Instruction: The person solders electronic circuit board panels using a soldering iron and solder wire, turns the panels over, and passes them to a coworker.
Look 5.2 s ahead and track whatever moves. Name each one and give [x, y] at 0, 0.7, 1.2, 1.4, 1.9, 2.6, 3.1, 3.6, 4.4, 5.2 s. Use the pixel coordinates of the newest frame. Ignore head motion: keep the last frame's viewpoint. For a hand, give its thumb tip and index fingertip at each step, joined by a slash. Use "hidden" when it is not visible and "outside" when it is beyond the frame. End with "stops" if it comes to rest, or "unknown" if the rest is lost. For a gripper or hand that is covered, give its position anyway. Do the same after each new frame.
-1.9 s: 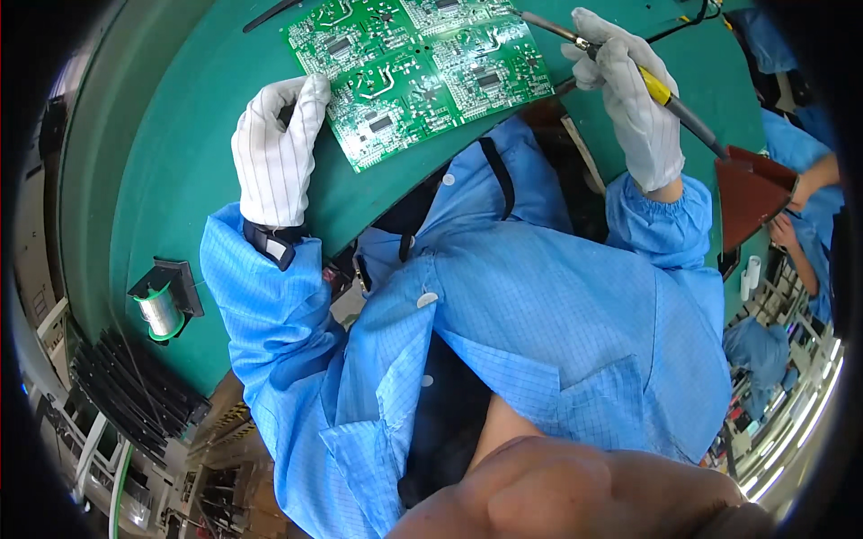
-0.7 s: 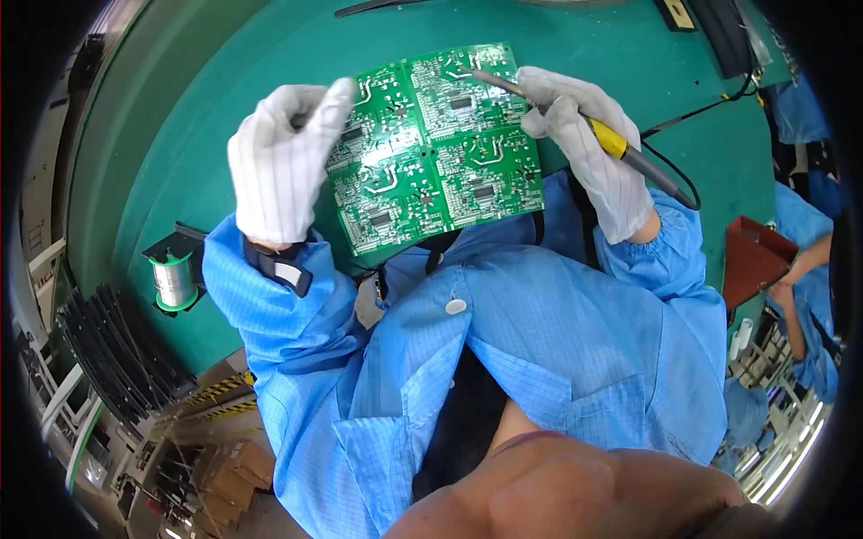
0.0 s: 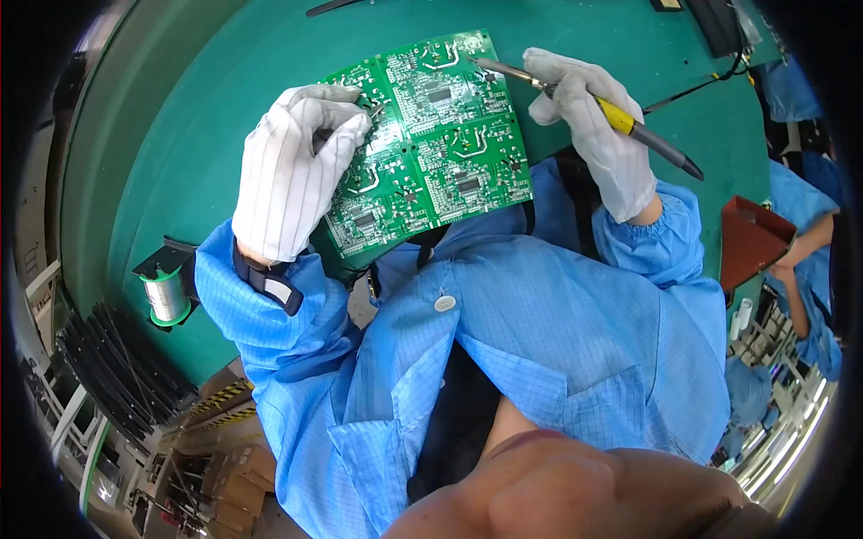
green circuit board panel: [410, 140] [412, 132] [412, 132] [412, 132] [412, 132] [412, 132] [412, 132] [412, 132] [410, 139] [400, 109]
yellow-handled soldering iron: [615, 116] [610, 125] [591, 141] [585, 149] [618, 122] [645, 131] [611, 161] [633, 141] [636, 141] [601, 94]
left hand: [356, 125]/[353, 118] [433, 97]/[412, 96] [434, 99]/[417, 98] [432, 99]/[413, 97] [430, 104]/[412, 107] [430, 103]/[415, 109] [429, 106]/[413, 108] [430, 106]/[418, 107] [292, 112]/[284, 113] [293, 93]/[280, 109]
right hand: [568, 81]/[531, 58] [541, 105]/[527, 79] [527, 112]/[518, 94] [528, 116]/[515, 99] [562, 92]/[540, 70] [591, 95]/[570, 78] [552, 127]/[546, 107] [571, 111]/[550, 96] [584, 103]/[556, 93] [543, 57]/[508, 41]

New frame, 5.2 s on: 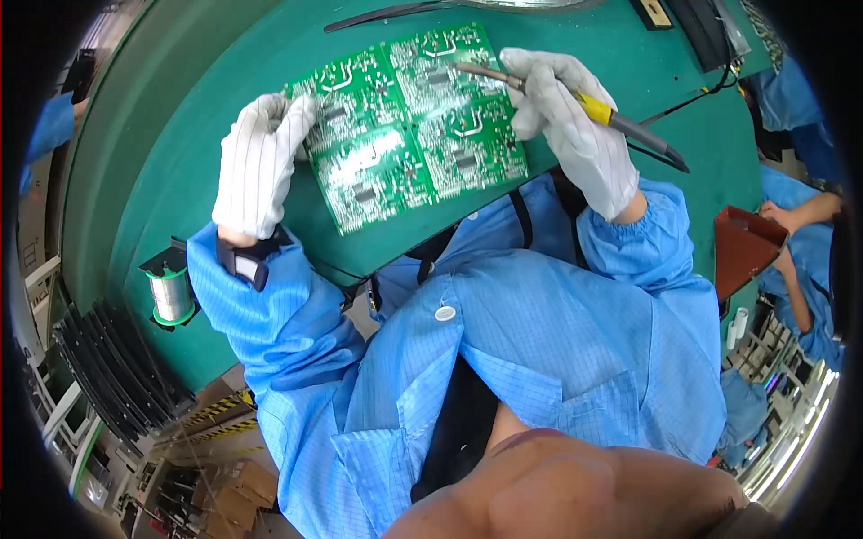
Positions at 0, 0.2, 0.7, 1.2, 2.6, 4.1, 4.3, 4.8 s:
green circuit board panel: [409, 123] [417, 147] [416, 143] [416, 143] [398, 96] stops
yellow-handled soldering iron: [595, 109] [607, 126] [574, 99] [576, 91] [567, 135] [642, 152] [623, 142] [546, 70]
strand of solder wire: hidden hidden [425, 59] [452, 55] [388, 99] hidden hidden [448, 150]
left hand: [309, 103]/[295, 118] [295, 112]/[285, 133] [413, 68]/[398, 69] [443, 59]/[416, 56] [373, 104]/[364, 97] [400, 116]/[385, 121] [417, 141]/[409, 144] [427, 166]/[424, 155]
right hand: [542, 76]/[510, 61] [551, 91]/[524, 68] [517, 74]/[505, 55] [514, 72]/[505, 56] [505, 106]/[481, 93] [595, 111]/[571, 89] [562, 126]/[545, 91] [487, 87]/[486, 85]

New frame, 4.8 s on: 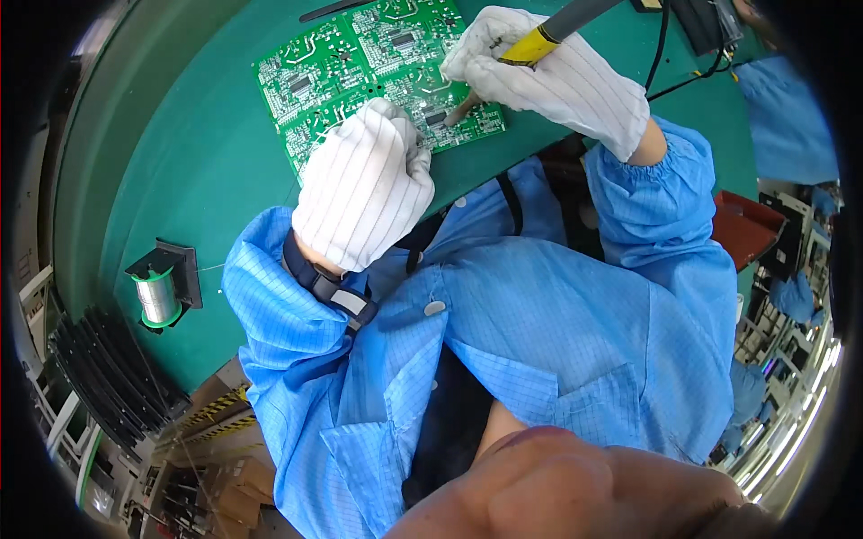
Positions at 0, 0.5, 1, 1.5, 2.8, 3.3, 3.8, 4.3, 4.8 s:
yellow-handled soldering iron: [529, 49] [510, 50] [506, 44] [601, 42] [615, 151] [573, 170] [585, 164] [570, 120] [578, 112]
strand of solder wire: [429, 136] [433, 135] [433, 135] hidden [449, 100] [454, 108] [445, 106] [451, 70] [451, 69]
left hand: [408, 153]/[404, 141] [416, 151]/[406, 144] [420, 153]/[402, 149] [406, 143]/[395, 151] [431, 119]/[436, 104] [437, 122]/[434, 109] [426, 110]/[428, 102] [427, 75]/[426, 70] [425, 77]/[425, 72]
right hand: [466, 67]/[466, 67] [454, 74]/[454, 74] [451, 73]/[451, 70] [528, 37]/[516, 36] [566, 111]/[557, 81] [520, 145]/[508, 126] [526, 134]/[518, 112] [512, 94]/[506, 73] [515, 86]/[502, 70]

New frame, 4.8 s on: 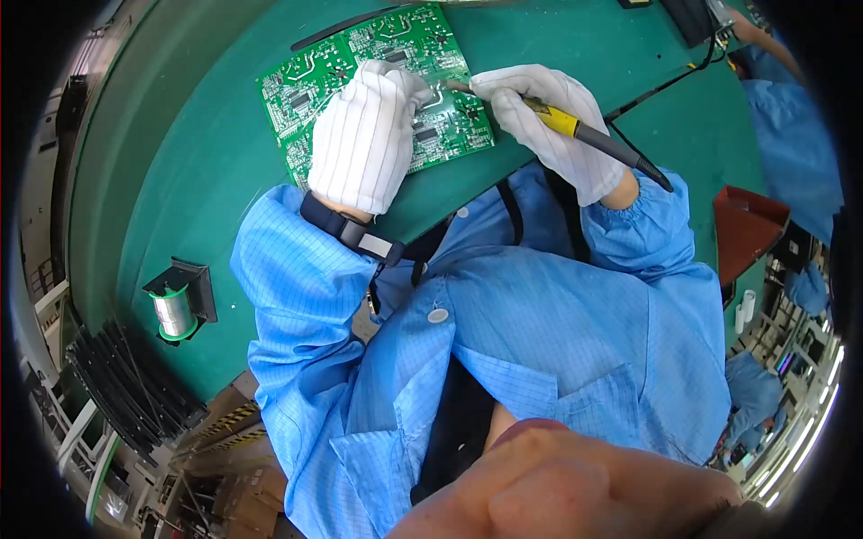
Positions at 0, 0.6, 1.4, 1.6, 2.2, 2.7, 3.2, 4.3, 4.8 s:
yellow-handled soldering iron: [558, 121] [657, 83] [681, 22] [621, 4] [650, 88] [547, 90] [539, 93] [538, 91] [550, 86]
strand of solder wire: [436, 88] hidden hidden hidden hidden hidden [325, 77] [367, 92] [370, 91]
left hand: [411, 99]/[411, 93] [347, 84]/[343, 77] [283, 93]/[275, 94] [290, 92]/[283, 93] [282, 93]/[272, 93] [286, 93]/[272, 94] [303, 89]/[302, 83] [353, 101]/[349, 97] [354, 100]/[351, 95]
right hand: [494, 102]/[481, 86] [602, 40]/[583, 24] outside outside [615, 53]/[613, 27] [475, 90]/[462, 88] [466, 93]/[460, 94] [466, 95]/[460, 94] [479, 86]/[468, 86]

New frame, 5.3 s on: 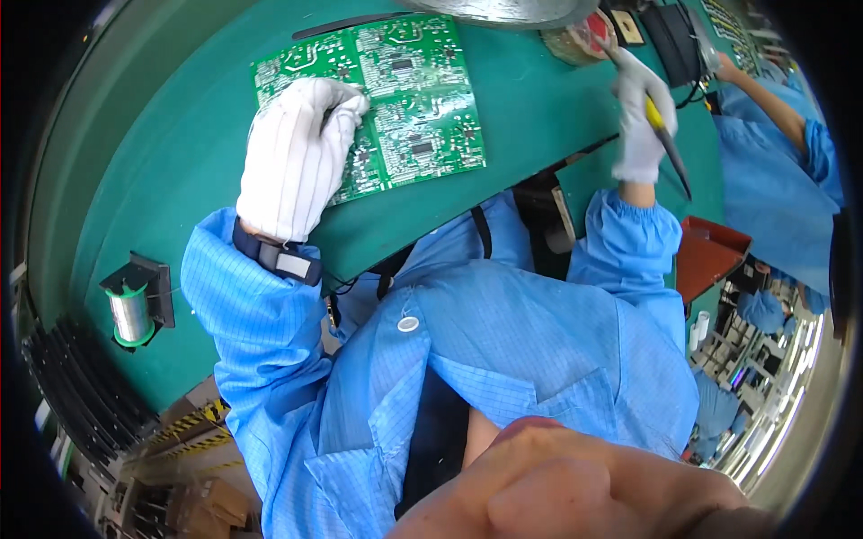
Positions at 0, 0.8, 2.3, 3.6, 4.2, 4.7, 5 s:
yellow-handled soldering iron: [654, 116] [547, 136] [560, 173] [552, 152] [538, 140] [534, 130] [558, 122]
strand of solder wire: [371, 94] [374, 97] hidden [406, 131] stops
left hand: [355, 104]/[352, 99] [355, 108]/[354, 104] [377, 134]/[368, 126] [384, 137]/[375, 135] [387, 139]/[378, 137] stops
right hand: [620, 74]/[612, 60] [480, 119]/[469, 121] [506, 151]/[490, 124] [478, 133]/[473, 122] [460, 130]/[459, 121] [457, 123]/[456, 121] [480, 121]/[465, 114]

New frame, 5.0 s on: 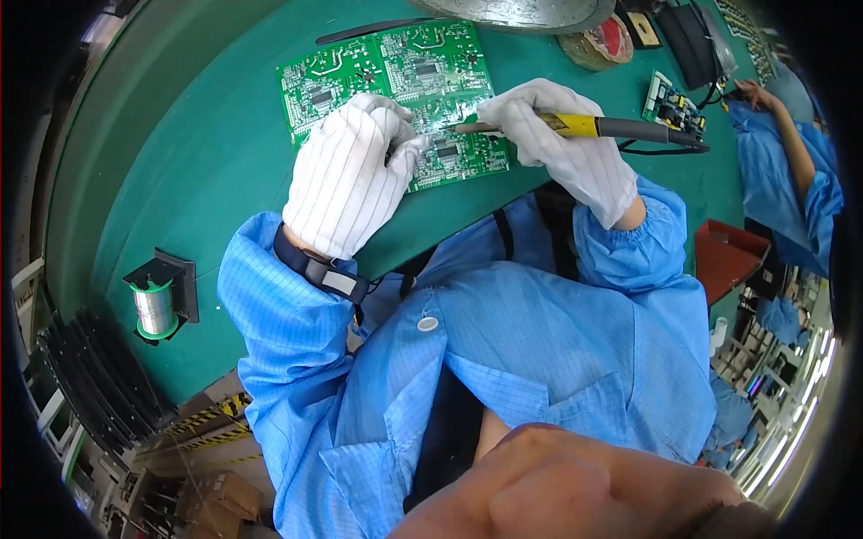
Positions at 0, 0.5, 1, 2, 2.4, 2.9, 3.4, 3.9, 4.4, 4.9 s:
yellow-handled soldering iron: [576, 125] [594, 140] [696, 203] [663, 105] [617, 140] [562, 109] [556, 106] [555, 102] [567, 102] [570, 106]
strand of solder wire: [430, 135] [439, 132] [434, 137] [423, 147] [429, 149] [431, 143] [431, 145] [431, 144] [427, 139] [404, 133]
left hand: [410, 144]/[402, 145] [419, 140]/[405, 139] [393, 140]/[386, 138] [408, 157]/[396, 160] [412, 160]/[399, 158] [409, 162]/[405, 148] [408, 162]/[407, 149] [407, 161]/[405, 148] [411, 154]/[398, 144] [377, 138]/[367, 134]
right hand: [501, 125]/[486, 118] [514, 135]/[496, 124] [672, 159]/[671, 124] [634, 68]/[621, 46] [563, 123]/[543, 101] [489, 127]/[491, 105] [494, 123]/[487, 110] [491, 126]/[481, 113] [498, 113]/[486, 113] [505, 116]/[490, 106]

